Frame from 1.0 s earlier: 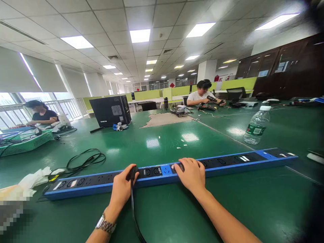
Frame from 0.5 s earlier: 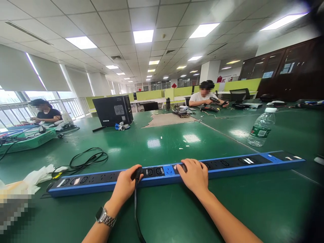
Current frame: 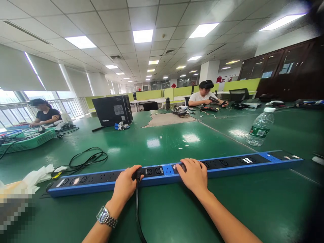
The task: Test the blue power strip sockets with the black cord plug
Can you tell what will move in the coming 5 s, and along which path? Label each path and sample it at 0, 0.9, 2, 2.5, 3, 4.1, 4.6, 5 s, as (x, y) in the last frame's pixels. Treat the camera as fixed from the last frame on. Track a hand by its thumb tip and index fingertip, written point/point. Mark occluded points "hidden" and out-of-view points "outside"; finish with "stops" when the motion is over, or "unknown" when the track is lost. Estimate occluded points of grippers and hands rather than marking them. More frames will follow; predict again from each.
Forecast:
black cord plug: (139, 173) (146, 170) (167, 167) (169, 169) (165, 169) (188, 164) (192, 164) (194, 163)
left hand: (141, 175)/(141, 168) (151, 170)/(150, 164) (170, 170)/(170, 162) (169, 172)/(170, 163) (165, 173)/(163, 159) (172, 176)/(173, 170) (172, 175)/(173, 169) (174, 176)/(177, 167)
right hand: (179, 164)/(180, 163) (179, 164)/(180, 163) (179, 164)/(180, 162) (179, 161)/(179, 161) (165, 165)/(167, 166) (184, 161)/(185, 163) (188, 161)/(189, 162) (189, 162)/(190, 163)

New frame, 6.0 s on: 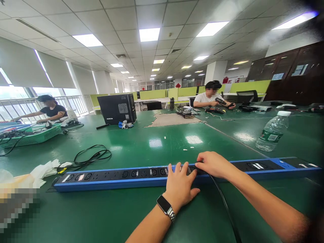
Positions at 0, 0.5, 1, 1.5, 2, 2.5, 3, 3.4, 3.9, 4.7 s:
black cord plug: (202, 167) (206, 166) (208, 166) (214, 165) (210, 165) (208, 165) (212, 164) (212, 164) stops
left hand: (201, 191)/(197, 171) (198, 192)/(197, 172) (209, 192)/(205, 171) (206, 193)/(204, 175) (184, 190)/(184, 173) stops
right hand: (197, 163)/(199, 165) (202, 164)/(203, 166) (205, 162)/(206, 164) (208, 162)/(208, 164) (207, 161)/(207, 163) (204, 162)/(206, 164) (207, 162)/(208, 165) (208, 162)/(210, 165) stops

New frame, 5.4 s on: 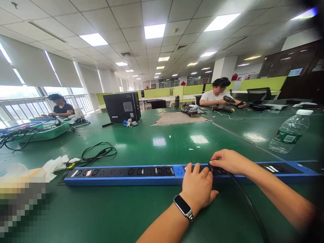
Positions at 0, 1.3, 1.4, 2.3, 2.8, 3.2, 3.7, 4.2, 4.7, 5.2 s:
black cord plug: (215, 166) (217, 166) (215, 166) (215, 165) (215, 166) (215, 165) (214, 165) (187, 165) (179, 168) (179, 169)
left hand: (221, 191)/(212, 172) (167, 180)/(164, 165) (167, 180)/(164, 165) (168, 176)/(163, 165) (169, 177)/(170, 171) (169, 177)/(173, 172) (172, 181)/(174, 173) (174, 185)/(176, 172) (176, 184)/(176, 173) (176, 185)/(176, 176)
right hand: (210, 161)/(212, 165) (207, 163)/(209, 168) (207, 164)/(210, 167) (208, 164)/(210, 168) (208, 164)/(210, 168) (208, 164)/(211, 169) (209, 163)/(212, 169) (184, 160)/(186, 164) (177, 163)/(179, 168) (179, 164)/(180, 167)

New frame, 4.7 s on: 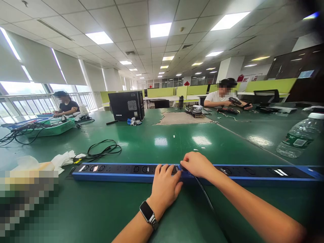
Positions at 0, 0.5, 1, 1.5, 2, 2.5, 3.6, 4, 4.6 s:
black cord plug: (185, 167) (185, 168) (185, 169) (187, 168) (183, 164) (156, 165) (157, 168) (160, 166) (156, 169)
left hand: (182, 183)/(182, 172) (182, 184)/(182, 175) (183, 181)/(183, 165) (186, 170)/(188, 164) (182, 165)/(184, 157) (157, 164)/(159, 159) (160, 169)/(160, 163) (162, 168)/(162, 161) (157, 169)/(158, 161)
right hand: (183, 162)/(185, 167) (185, 163)/(186, 166) (184, 163)/(184, 166) (191, 164)/(188, 164) (187, 165)/(187, 165) stops

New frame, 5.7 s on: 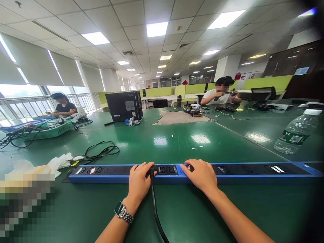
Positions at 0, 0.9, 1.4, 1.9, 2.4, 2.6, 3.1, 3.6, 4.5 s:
black cord plug: (152, 170) (178, 167) (180, 166) (180, 167) (182, 168) (184, 170) (181, 167) (183, 167) (184, 169)
left hand: (153, 171)/(154, 164) (181, 169)/(180, 161) (182, 167)/(182, 162) (181, 168)/(182, 163) (183, 172)/(184, 162) (185, 173)/(188, 163) (182, 169)/(182, 160) (184, 169)/(184, 161) (182, 172)/(185, 163)

